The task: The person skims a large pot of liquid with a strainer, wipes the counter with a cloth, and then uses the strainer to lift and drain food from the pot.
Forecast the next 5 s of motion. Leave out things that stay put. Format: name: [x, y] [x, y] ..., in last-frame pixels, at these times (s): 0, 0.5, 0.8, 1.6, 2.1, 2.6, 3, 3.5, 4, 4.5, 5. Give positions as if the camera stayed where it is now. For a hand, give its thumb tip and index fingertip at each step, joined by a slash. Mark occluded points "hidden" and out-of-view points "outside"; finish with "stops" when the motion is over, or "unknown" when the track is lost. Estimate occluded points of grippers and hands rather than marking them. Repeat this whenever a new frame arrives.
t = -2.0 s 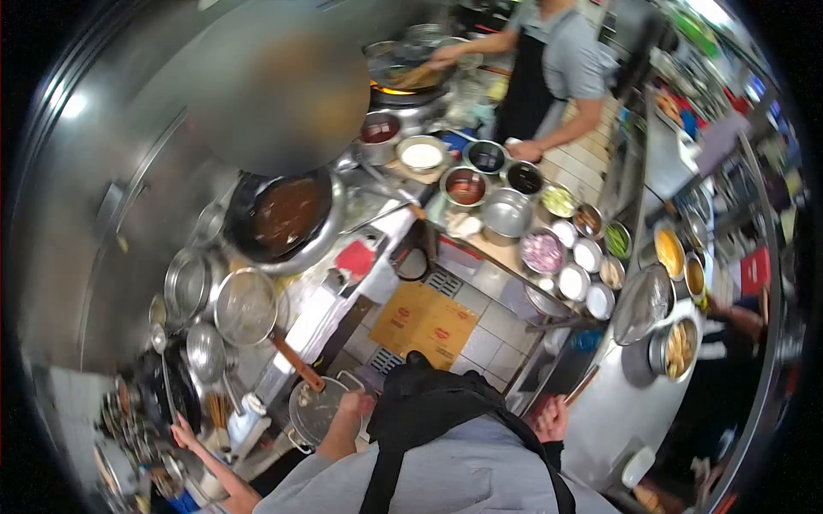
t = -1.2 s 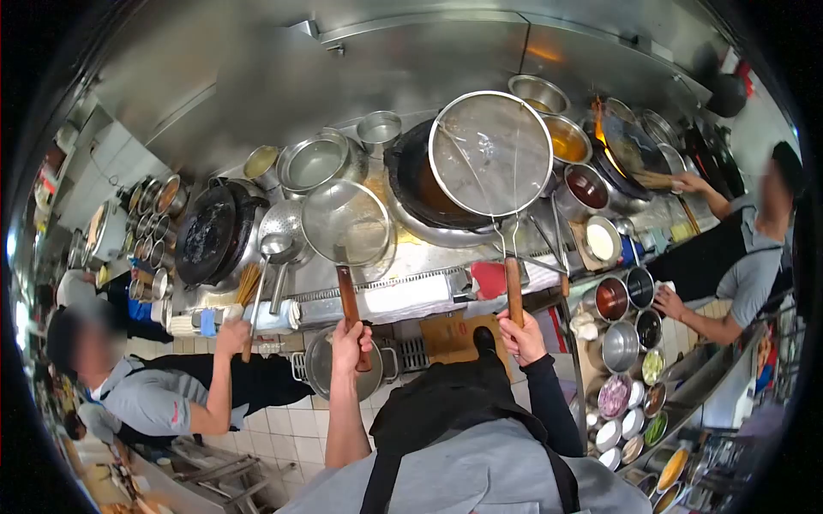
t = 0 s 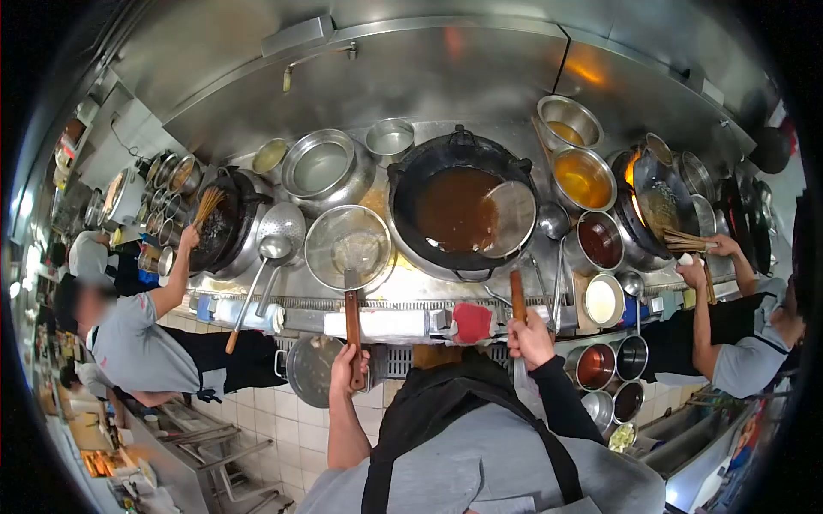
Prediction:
fine mesh skimmer with light wooden handle: [507, 221] [457, 199] [465, 185] [476, 216] [465, 183] [518, 194] [467, 219] [470, 179] [505, 222] [473, 196] [421, 145]
left hand: [353, 345]/[358, 347] [352, 352]/[354, 355] [336, 356]/[353, 359] [362, 403]/[364, 409] [365, 407]/[366, 412] [366, 404]/[367, 408] [363, 397]/[364, 401] [366, 412]/[368, 416] [364, 403]/[366, 407] [361, 404]/[362, 408] [370, 424]/[371, 429]
right hand: [515, 318]/[516, 313] [488, 279]/[486, 279] [497, 267]/[499, 265] [515, 299]/[513, 292] [508, 261]/[507, 249] [540, 285]/[548, 263] [526, 295]/[524, 292] [515, 254]/[514, 252] [558, 292]/[558, 284] [531, 263]/[531, 264] [487, 252]/[489, 223]

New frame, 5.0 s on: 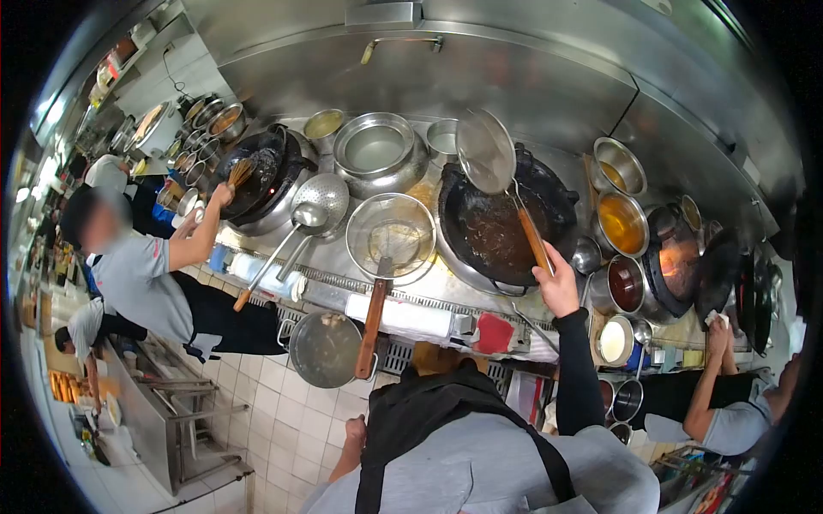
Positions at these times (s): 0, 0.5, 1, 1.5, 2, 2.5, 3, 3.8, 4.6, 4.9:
fine mesh skimmer with light wooden handle: [487, 154] [425, 153] [410, 190] [395, 247] stops
long steel ladle: [585, 256] [585, 256] [585, 256] [585, 256] [585, 256] [587, 259] [599, 243] [622, 229] [557, 194] [513, 212]
left hand: [365, 414]/[364, 420] [355, 414]/[358, 421] [347, 420]/[347, 428] [333, 400]/[334, 404] [355, 406]/[350, 409] [378, 390]/[375, 392] [376, 387]/[375, 389] [375, 394]/[373, 398] stops
right hand: [538, 270]/[545, 244] [458, 234]/[462, 208] [428, 306]/[438, 285] [436, 369]/[434, 371] [553, 384]/[551, 381] [589, 376]/[576, 373] [570, 357]/[578, 350] [649, 280]/[645, 283] [612, 284]/[595, 281] [556, 279]/[550, 284]

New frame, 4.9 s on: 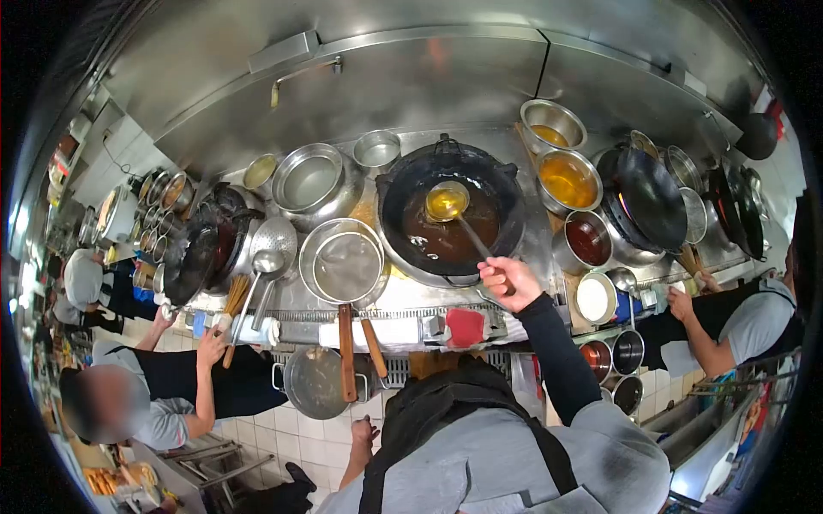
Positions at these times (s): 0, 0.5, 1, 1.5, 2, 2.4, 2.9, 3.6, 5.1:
long steel ladle: [447, 202] [465, 179] [479, 221] [492, 171] [563, 125] [578, 82] [581, 176] [582, 185] [510, 185]
left hand: [367, 415]/[368, 419] [375, 425]/[373, 426] [374, 414]/[372, 418] [388, 420]/[387, 423] [399, 433]/[401, 439] [402, 442]/[398, 449] [383, 421]/[385, 425] [380, 438]/[380, 442] [363, 432]/[365, 436]
right hand: [495, 258]/[490, 264] [513, 280]/[518, 270] [530, 296]/[525, 301] [577, 218]/[556, 225] [588, 147]/[591, 153] [596, 172]/[600, 170] [603, 240]/[605, 245] [619, 222]/[616, 228] [527, 335]/[540, 305]

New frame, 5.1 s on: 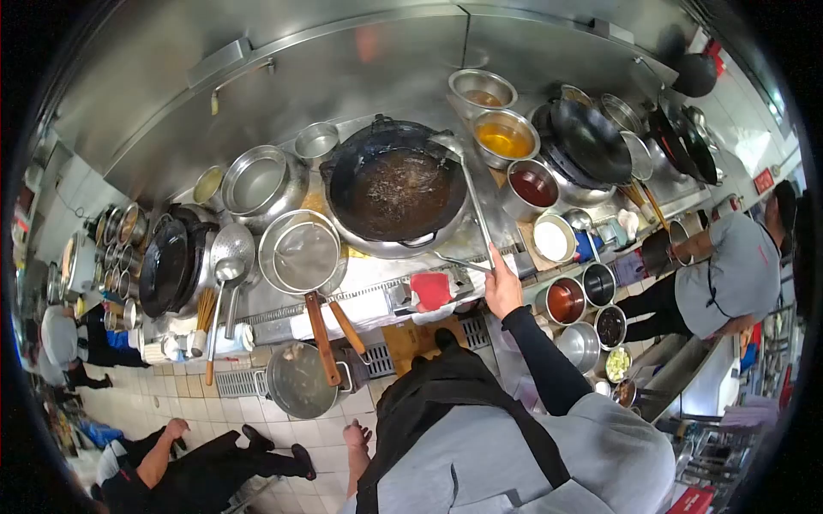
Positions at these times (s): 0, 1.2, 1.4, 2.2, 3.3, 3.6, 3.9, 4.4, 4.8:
fine mesh skimmer with light wooden handle: [306, 258] [306, 258] [306, 258] [306, 258] [296, 269] [279, 284] [258, 291] [252, 280] [255, 263]
large wire strainer with dark wooden handle: [296, 247] [296, 247] [296, 247] [296, 247] [285, 261] [269, 275] [252, 276] [251, 264] [255, 246]
long steel ladle: [446, 143] [485, 177] [485, 178] [484, 173] [246, 136] [200, 122] [236, 145] [234, 167] [256, 140]
left hand: [357, 420]/[360, 424] [364, 425]/[367, 429] [368, 424]/[370, 428] [339, 400]/[353, 400] [299, 350]/[303, 346] [291, 364]/[290, 360] [290, 371]/[282, 366] [285, 361]/[269, 356] [282, 340]/[267, 334]
right hand: [491, 275]/[496, 242] [510, 272]/[515, 250] [509, 272]/[515, 253] [517, 270]/[523, 255] [291, 199]/[294, 203] [232, 172]/[236, 175] [271, 202]/[273, 201] [281, 182]/[279, 188] [307, 168]/[309, 170]

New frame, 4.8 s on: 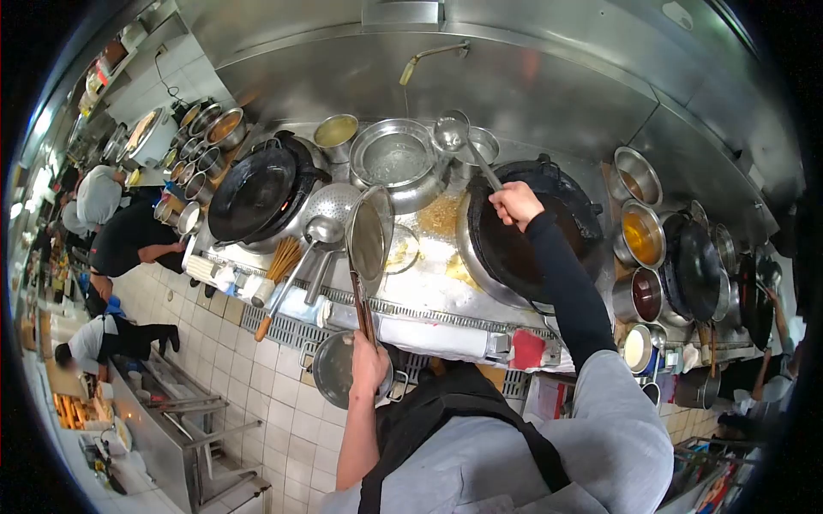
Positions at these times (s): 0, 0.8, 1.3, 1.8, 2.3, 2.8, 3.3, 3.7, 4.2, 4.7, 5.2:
fine mesh skimmer with light wooden handle: [368, 244] [361, 255] [364, 257] [381, 264] [415, 260] [391, 263] [365, 250] [372, 254] [360, 258] stops
large wire strainer with dark wooden handle: [375, 227] [368, 240] [371, 242] [390, 252] [416, 249] [397, 250] [373, 238] [382, 240] [371, 243] [364, 245] [362, 244]
long steel ladle: [450, 132] [365, 58] [394, 163] [420, 148] [409, 151] [391, 164] [432, 162] [404, 158] [399, 170] [414, 193] [406, 161]
left hand: [379, 349]/[363, 334] [375, 363]/[355, 347] [379, 366]/[359, 348] [382, 376]/[360, 355] [397, 385]/[379, 361] [391, 378]/[369, 356] [376, 359]/[353, 339] [380, 366]/[356, 345] [375, 370]/[354, 350] stops
right hand: [493, 195]/[495, 198] [465, 166]/[464, 149] [423, 197]/[421, 200] [481, 206]/[478, 210] [486, 220]/[485, 217] [444, 194]/[440, 200] [509, 224]/[514, 225] [438, 191]/[444, 196] [417, 263]/[416, 266] [451, 322]/[446, 326] [420, 200]/[423, 206]

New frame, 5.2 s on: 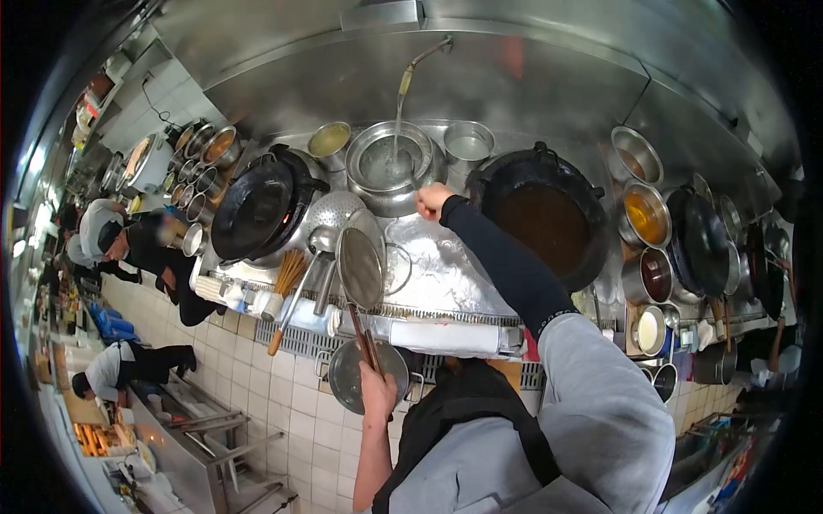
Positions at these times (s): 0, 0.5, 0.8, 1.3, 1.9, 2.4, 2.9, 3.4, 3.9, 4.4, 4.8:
fine mesh skimmer with light wooden handle: [360, 267] [361, 264] [359, 265] [367, 264] [373, 263] [373, 266] [373, 265] [371, 267] [423, 258] [434, 260] [412, 255]
large wire strainer with dark wooden handle: [364, 251] [365, 248] [364, 249] [372, 247] [380, 250] [379, 252] [380, 250] [375, 250] [421, 247] [435, 247] [414, 243]
long steel ladle: [399, 163] [407, 98] [401, 129] [418, 147] [430, 126] [410, 165] [508, 91] [407, 147] [392, 165] [391, 180] [388, 154]
left hand: [386, 375]/[366, 360] [389, 374]/[368, 360] [390, 375]/[367, 362] [392, 373]/[370, 358] [393, 375]/[374, 354] [395, 375]/[375, 360] [395, 374]/[375, 360] [399, 377]/[378, 364] [417, 391]/[398, 369] [420, 382]/[407, 365] [410, 380]/[390, 358]
right hand: [417, 201]/[421, 207] [431, 139]/[416, 149] [428, 181]/[436, 184] [459, 172]/[461, 179] [449, 188]/[448, 194] [419, 181]/[428, 181] [506, 143]/[495, 145] [435, 192]/[440, 193] [463, 195]/[458, 200] [492, 224]/[498, 222] [440, 184]/[445, 185]

